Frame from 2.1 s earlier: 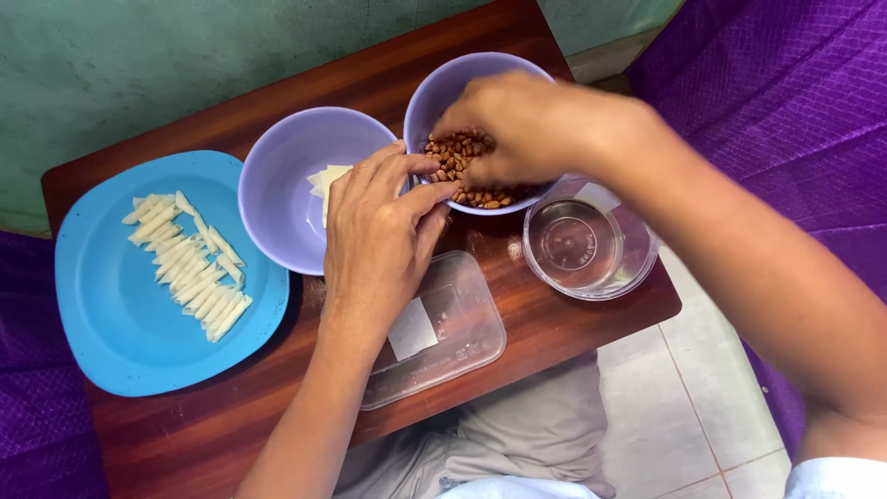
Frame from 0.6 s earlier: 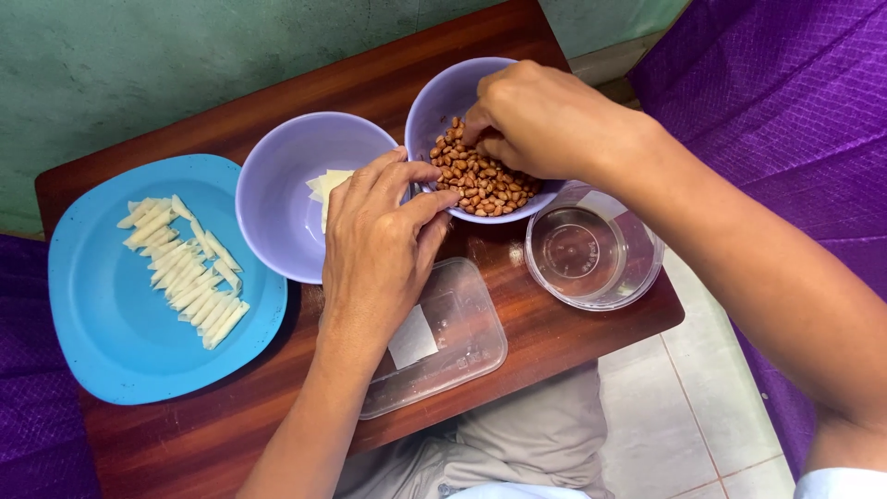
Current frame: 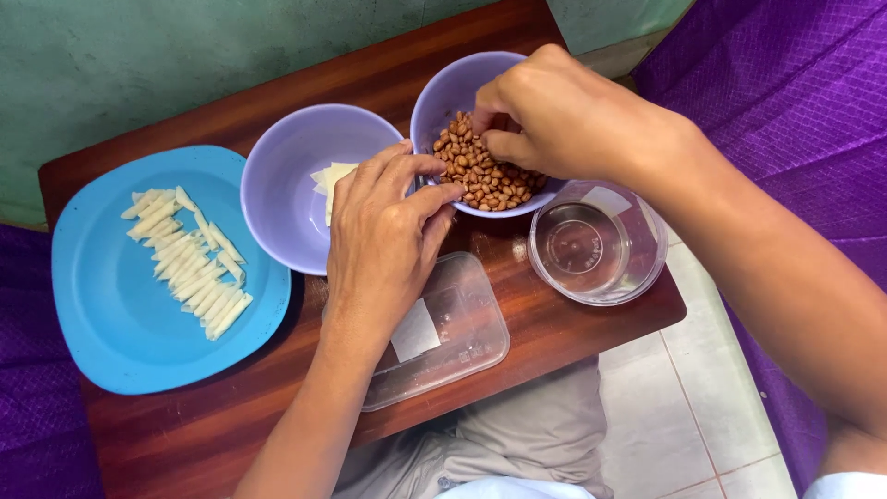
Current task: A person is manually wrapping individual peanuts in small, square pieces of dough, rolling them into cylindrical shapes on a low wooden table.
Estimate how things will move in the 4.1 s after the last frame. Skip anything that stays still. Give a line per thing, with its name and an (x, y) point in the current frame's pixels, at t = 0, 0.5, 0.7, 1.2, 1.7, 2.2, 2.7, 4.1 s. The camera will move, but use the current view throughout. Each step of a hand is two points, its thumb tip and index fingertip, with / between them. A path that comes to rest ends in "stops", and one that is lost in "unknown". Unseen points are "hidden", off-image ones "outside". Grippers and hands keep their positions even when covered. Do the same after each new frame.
small square dough wrapper: (414, 331) (392, 335) (395, 332) (402, 326) stops
reddish-brown peanut: (481, 140) (421, 340) (421, 343) (408, 355) (404, 354) hidden hidden hidden
left hand: (447, 210)/(457, 194) (383, 335)/(385, 318) (380, 352)/(381, 339) (395, 351)/(389, 335) (394, 349)/(392, 338) (394, 358)/(390, 348) stops
right hand: (502, 140)/(493, 126) (454, 355)/(425, 340) (437, 347)/(422, 336) (420, 363)/(408, 355) (426, 361)/(401, 354) (414, 354)/(399, 347) (406, 353)/(404, 347) (408, 349)/(403, 340)

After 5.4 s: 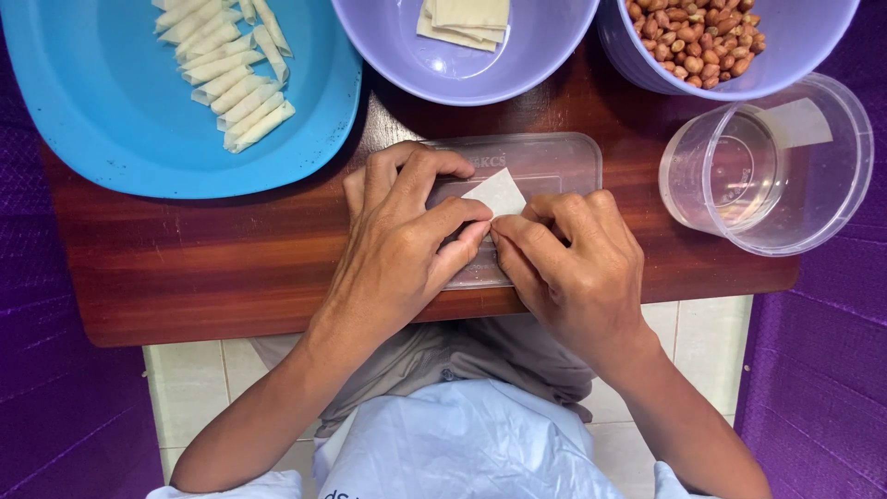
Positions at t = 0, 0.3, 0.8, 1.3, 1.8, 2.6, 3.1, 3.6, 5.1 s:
small square dough wrapper: (495, 198) (497, 199) (498, 198) (497, 199) (496, 197) (490, 196) (481, 191) (503, 227) (676, 219)
left hand: (483, 230)/(485, 217) (486, 227)/(486, 208) (487, 225)/(484, 212) (490, 224)/(489, 207) (492, 219)/(488, 202) (486, 216)/(489, 192) (458, 235)/(457, 204) (509, 259)/(523, 233) (668, 234)/(680, 225)
right hand: (502, 234)/(498, 223) (503, 227)/(502, 213) (503, 225)/(501, 210) (503, 218)/(504, 202) (501, 214)/(503, 198) (504, 207)/(500, 197) (501, 198)/(502, 181) (515, 246)/(523, 231) (770, 249)/(747, 217)

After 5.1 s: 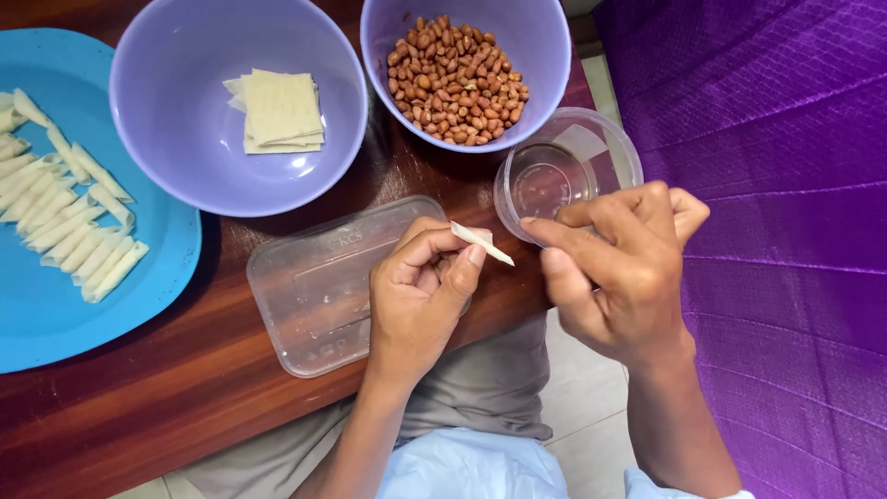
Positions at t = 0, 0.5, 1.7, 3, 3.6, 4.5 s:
small square dough wrapper: (481, 243) (475, 240) (497, 256) (302, 303) (89, 392) outside
left hand: (479, 257)/(488, 246) (474, 253)/(481, 243) (495, 270)/(499, 259) (337, 318)/(332, 301) (134, 393)/(104, 397) (56, 348)/(43, 354)
right hand: (543, 245)/(522, 226) (554, 266)/(563, 254) (539, 284)/(520, 234) (387, 319)/(367, 278) (125, 401)/(86, 327) (205, 69)/(229, 95)

